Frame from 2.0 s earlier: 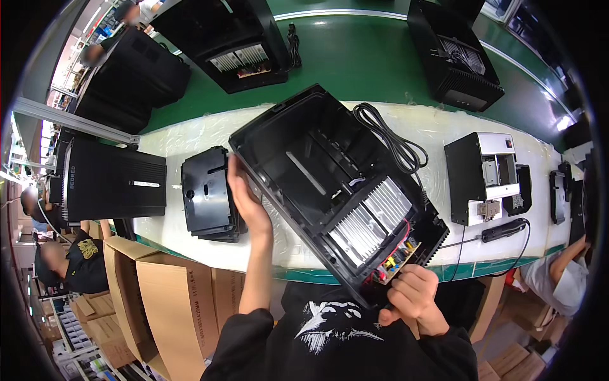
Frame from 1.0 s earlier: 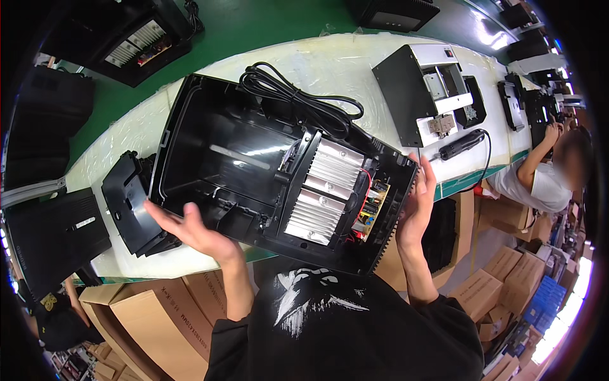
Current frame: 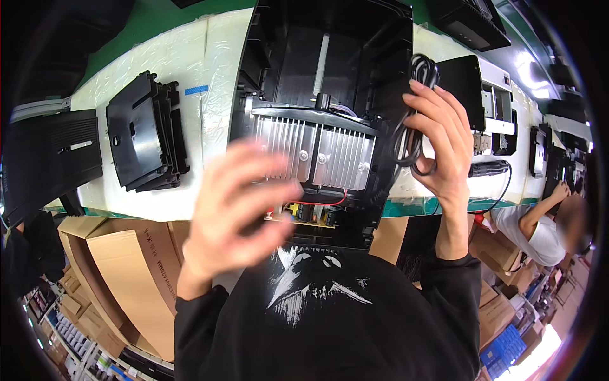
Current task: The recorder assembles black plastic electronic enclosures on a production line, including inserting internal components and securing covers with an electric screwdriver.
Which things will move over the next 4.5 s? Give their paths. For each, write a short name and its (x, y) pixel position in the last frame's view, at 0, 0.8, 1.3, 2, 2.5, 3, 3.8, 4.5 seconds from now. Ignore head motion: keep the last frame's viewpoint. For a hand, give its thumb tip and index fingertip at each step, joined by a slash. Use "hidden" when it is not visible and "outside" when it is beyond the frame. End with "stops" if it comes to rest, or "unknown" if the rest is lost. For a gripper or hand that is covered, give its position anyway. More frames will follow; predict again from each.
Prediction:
open black enclosure with heatsinks and circuit board: (319, 119) (319, 119) (319, 119) (319, 119) (314, 128) (337, 104) (339, 94) (333, 87)
bundled black power cord: (415, 112) (422, 228) (391, 205) (383, 221) (385, 224) hidden hidden hidden
black plastic panel with round hole: (135, 130) (135, 130) (135, 130) (135, 130) (135, 130) (135, 130) (133, 130) (389, 69)
left hand: (285, 218)/(291, 182) (362, 232)/(378, 218) (354, 228)/(364, 217) (346, 224)/(355, 221) (264, 200)/(253, 222) (306, 194)/(287, 219) (162, 128)/(108, 121) (264, 78)/outside
right hand: (422, 132)/(417, 117) (422, 238)/(442, 192) (381, 232)/(390, 225) (382, 228)/(386, 225) (378, 188)/(378, 163) (415, 144)/(413, 132) (413, 148)/(410, 133) (447, 123)/(474, 77)

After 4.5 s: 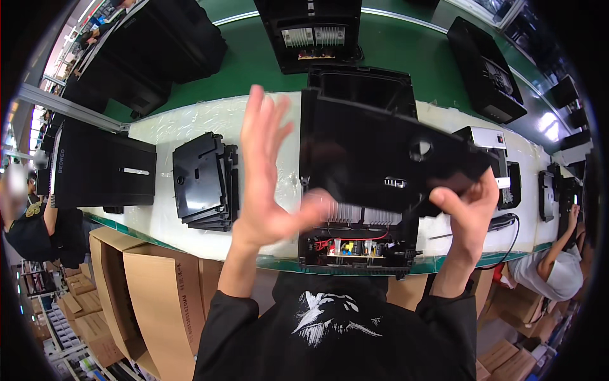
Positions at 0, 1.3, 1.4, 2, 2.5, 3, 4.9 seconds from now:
black plastic panel with round hole: (392, 157) (362, 149) (362, 151) (367, 152) (367, 151) (370, 152) (381, 153)
black enclosure with ribbed top and control buttons: (186, 43) (186, 43) (186, 43) (186, 43) (186, 43) (186, 43) (174, 81)
left hand: (318, 173)/(289, 101) (304, 150)/(306, 131) (302, 147)/(303, 125) (338, 156)/(355, 143) (337, 154)/(354, 144) (334, 158)/(351, 143) (110, 118)/(120, 106)
right hand: (431, 191)/(453, 152) (394, 156)/(440, 113) (395, 161)/(443, 121) (393, 157)/(394, 149) (389, 151)/(395, 148) (394, 161)/(393, 153) (211, 56)/(231, 73)

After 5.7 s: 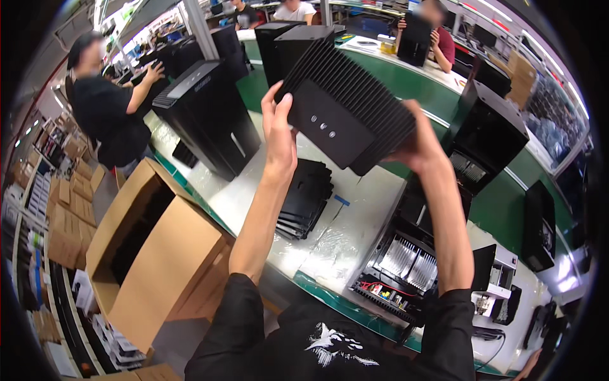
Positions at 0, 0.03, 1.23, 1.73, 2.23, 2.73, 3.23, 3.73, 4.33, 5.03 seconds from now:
black enclosure with ribbed top and control buttons: (347, 110) (345, 107) (289, 99) (284, 102) (292, 106) (293, 107) (291, 105) (296, 102) (285, 103) (285, 103)
open black enclosure with heatsinks and circuit board: (300, 46) (300, 46) (300, 46) (300, 46) (300, 46) (340, 79) (354, 86) (366, 86) (396, 92) (412, 96)
left hand: (283, 99)/(279, 87) (281, 98)/(275, 83) (239, 54)/(245, 51) (251, 53)/(255, 47) (293, 84)/(290, 55) (291, 88)/(292, 61) (289, 83)/(292, 57) (292, 83)/(294, 58) (338, 82)/(345, 57) (348, 104)/(348, 101)
right hand: (405, 98)/(378, 110) (407, 92)/(379, 106) (293, 64)/(325, 60) (287, 96)/(317, 74) (337, 133)/(355, 122) (327, 69)/(328, 43) (384, 71)/(378, 45) (359, 74)/(379, 53) (419, 65)/(434, 58) (439, 86)/(442, 90)

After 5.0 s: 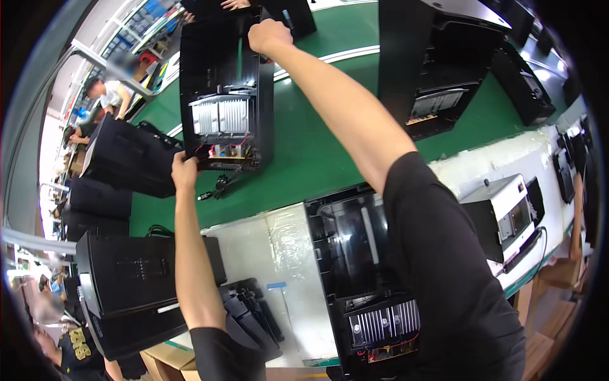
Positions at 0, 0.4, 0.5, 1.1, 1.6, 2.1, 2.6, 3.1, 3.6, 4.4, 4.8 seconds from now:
open black enclosure with heatsinks and circuit board: (362, 281) (362, 281) (362, 281) (362, 281) (362, 281) (362, 281) (378, 283) (386, 278) (392, 281) (399, 296) (399, 296)
black plastic panel with round hole: (243, 324) (243, 324) (243, 324) (243, 324) (243, 324) (243, 324) (243, 324) (229, 323) (228, 326) (458, 259) (266, 311)
open black enclosure with heatsinks and circuit board: (226, 93) (254, 112) (259, 121) (272, 128) (289, 110) (316, 105) stops
left hand: (192, 159)/(191, 153) (198, 165)/(198, 168) (203, 174)/(204, 178) (217, 171)/(225, 181) (243, 163)/(257, 169) (267, 190)/(268, 196) (286, 210)/(286, 198) (264, 336)/(219, 329) (260, 344)/(212, 338) (355, 354)/(332, 340) (233, 350)/(231, 332)
right hand: (254, 32)/(264, 31) (298, 41)/(302, 46) (300, 54)/(303, 58) (301, 104)/(298, 85) (337, 124)/(326, 94) (465, 297)/(473, 273) (445, 323)/(444, 309) (454, 308)/(451, 288) (451, 318)/(450, 282) (483, 303)/(499, 268) (501, 295)/(521, 264)

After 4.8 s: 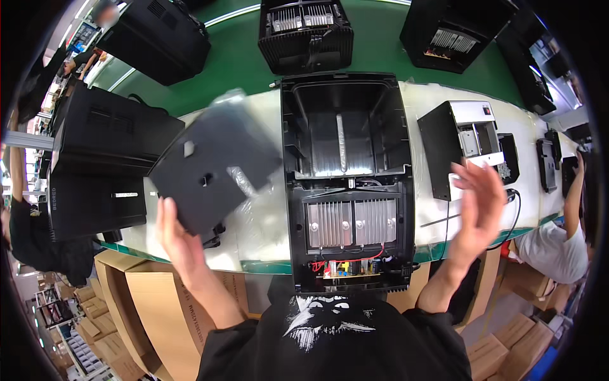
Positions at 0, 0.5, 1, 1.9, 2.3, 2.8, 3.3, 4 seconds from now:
open black enclosure with heatsinks and circuit board: (347, 186) (347, 186) (347, 186) (348, 186) (351, 190) (356, 185) (358, 187) (360, 189)
black plastic panel with round hole: (215, 167) (188, 218) (196, 216) stops
black electric screwdriver: (508, 196) (496, 207) (542, 274) (550, 195) (537, 177) (525, 345) (484, 337) (477, 310)
left hand: (172, 202)/(176, 186) (166, 239)/(151, 234) (182, 205)/(170, 187) (290, 233)/(275, 187) (297, 235)/(283, 184) (308, 223)/(304, 179) unknown
right hand: (465, 193)/(486, 166) (489, 197)/(500, 210) (551, 272)/(553, 255) (574, 207)/(553, 171) (559, 172)/(538, 164) unknown

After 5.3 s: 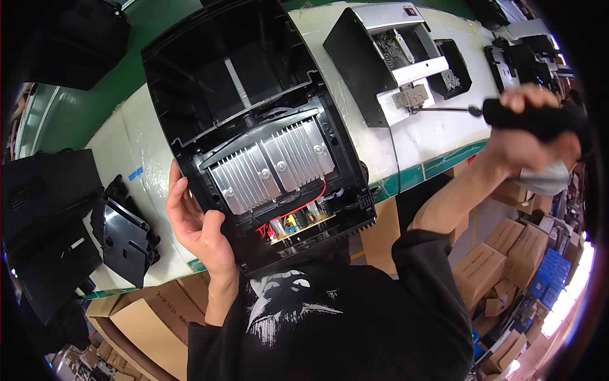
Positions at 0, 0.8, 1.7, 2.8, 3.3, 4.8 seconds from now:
open black enclosure with heatsinks and circuit board: (259, 138) (265, 146) (246, 151) (243, 155) stops
black electric screwdriver: (533, 118) (526, 310) (322, 355) (312, 360) (326, 359) (514, 338)
left hand: (215, 215)/(187, 177) (234, 201)/(212, 170) (237, 199)/(216, 174) (238, 199)/(220, 176) (237, 200)/(221, 175) (228, 218)/(207, 183)

